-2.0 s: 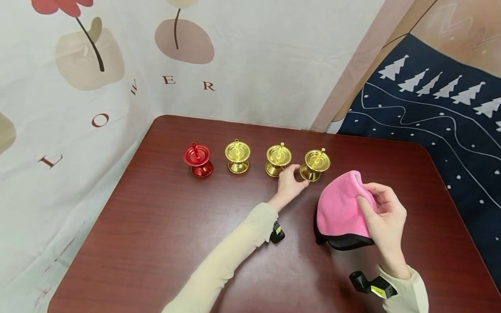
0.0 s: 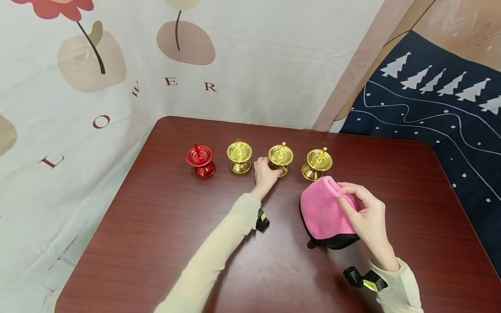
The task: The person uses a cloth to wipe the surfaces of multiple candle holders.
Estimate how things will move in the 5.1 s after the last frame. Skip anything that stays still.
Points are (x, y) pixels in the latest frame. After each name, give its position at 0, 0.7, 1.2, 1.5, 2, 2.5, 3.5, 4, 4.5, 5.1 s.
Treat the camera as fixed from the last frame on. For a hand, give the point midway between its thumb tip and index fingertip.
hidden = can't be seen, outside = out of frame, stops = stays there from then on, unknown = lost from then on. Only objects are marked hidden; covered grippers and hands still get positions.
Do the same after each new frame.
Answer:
pink cloth with black edge: (326, 211) (327, 208) (322, 212) (323, 213) (322, 211) (322, 208) (322, 206) (313, 194) (312, 192) (306, 183)
gold candle holder: (279, 160) (281, 161) (282, 161) (281, 161) (282, 161) (284, 160) (287, 162) (287, 165) (291, 167) (295, 168)
left hand: (272, 166) (273, 166) (274, 167) (274, 167) (275, 166) (276, 165) (276, 167) (276, 170) (281, 173) (282, 171)
right hand: (331, 196) (336, 191) (333, 192) (326, 195) (329, 195) (333, 187) (343, 183) (328, 175) (316, 172) (305, 169)

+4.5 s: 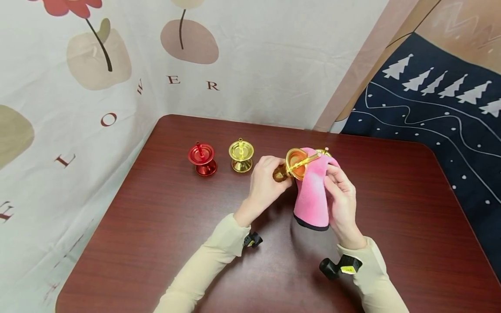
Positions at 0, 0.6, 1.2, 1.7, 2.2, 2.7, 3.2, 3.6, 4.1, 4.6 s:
pink cloth with black edge: (314, 191) (308, 182) (308, 177) (325, 171) (306, 181) (311, 174) (326, 172) (311, 177) (325, 176) (309, 181)
right hand: (318, 171) (307, 168) (314, 164) (333, 160) (306, 167) (316, 162) (340, 157) (307, 167) (303, 171) (302, 170)

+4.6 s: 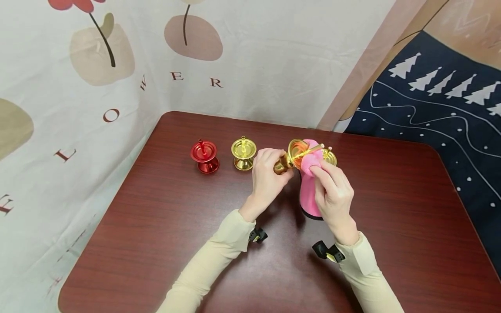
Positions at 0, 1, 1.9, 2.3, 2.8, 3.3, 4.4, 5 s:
pink cloth with black edge: (312, 181) (326, 176) (321, 180) (325, 176) (322, 191) (306, 195) (325, 169) (325, 182)
gold candle holder: (293, 158) (298, 164) (300, 166) (303, 172) (297, 161) (299, 161) (308, 181) (303, 175)
left hand: (283, 162) (287, 168) (291, 170) (294, 178) (287, 166) (282, 162) (298, 190) (294, 182)
right hand: (306, 170) (328, 162) (323, 166) (328, 161) (320, 170) (311, 166) (328, 162) (324, 166)

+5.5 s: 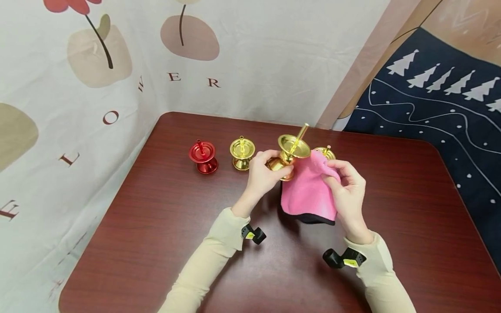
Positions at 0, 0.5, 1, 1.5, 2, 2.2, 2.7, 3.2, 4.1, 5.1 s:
pink cloth with black edge: (309, 190) (300, 193) (303, 195) (302, 193) (299, 195) (297, 195) (304, 182) (306, 187) (301, 190) (301, 187)
gold candle holder: (288, 155) (294, 154) (303, 156) (306, 154) (307, 153) (301, 144) (309, 145) (293, 144) (303, 155) (296, 143)
left hand: (281, 162) (285, 165) (290, 171) (286, 165) (286, 162) (282, 158) (284, 163) (276, 159) (283, 164) (276, 156)
right hand: (316, 168) (308, 164) (314, 164) (314, 162) (306, 163) (301, 167) (294, 159) (298, 165) (302, 158) (296, 165)

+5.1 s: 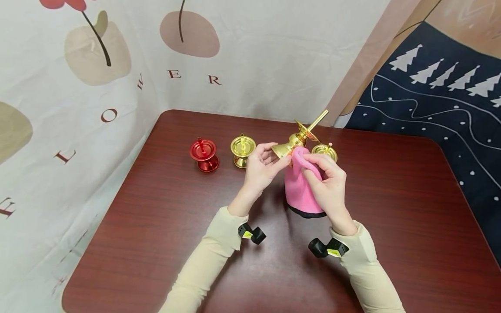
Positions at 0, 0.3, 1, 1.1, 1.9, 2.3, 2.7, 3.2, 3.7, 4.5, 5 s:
pink cloth with black edge: (302, 185) (302, 187) (300, 189) (301, 189) (299, 188) (300, 188) (301, 190) (301, 191) (304, 195) (313, 200) (322, 203)
gold candle holder: (297, 140) (297, 142) (298, 141) (294, 140) (293, 139) (301, 147) (299, 149) (290, 146) (282, 145) (285, 148) (289, 148)
right hand: (297, 163) (301, 163) (297, 161) (297, 162) (299, 160) (304, 153) (301, 155) (296, 162) (292, 170) (308, 176) (320, 179)

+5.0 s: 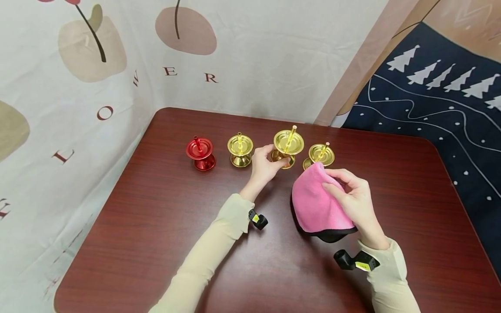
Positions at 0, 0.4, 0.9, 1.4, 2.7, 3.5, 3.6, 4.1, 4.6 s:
pink cloth with black edge: (319, 203) (321, 209) stops
left hand: (279, 154) (279, 153) (278, 153) (277, 155) (269, 162) (246, 167) (242, 167) (233, 157) (234, 156)
right hand: (317, 179) (319, 186) (318, 190) (318, 191) (316, 188) stops

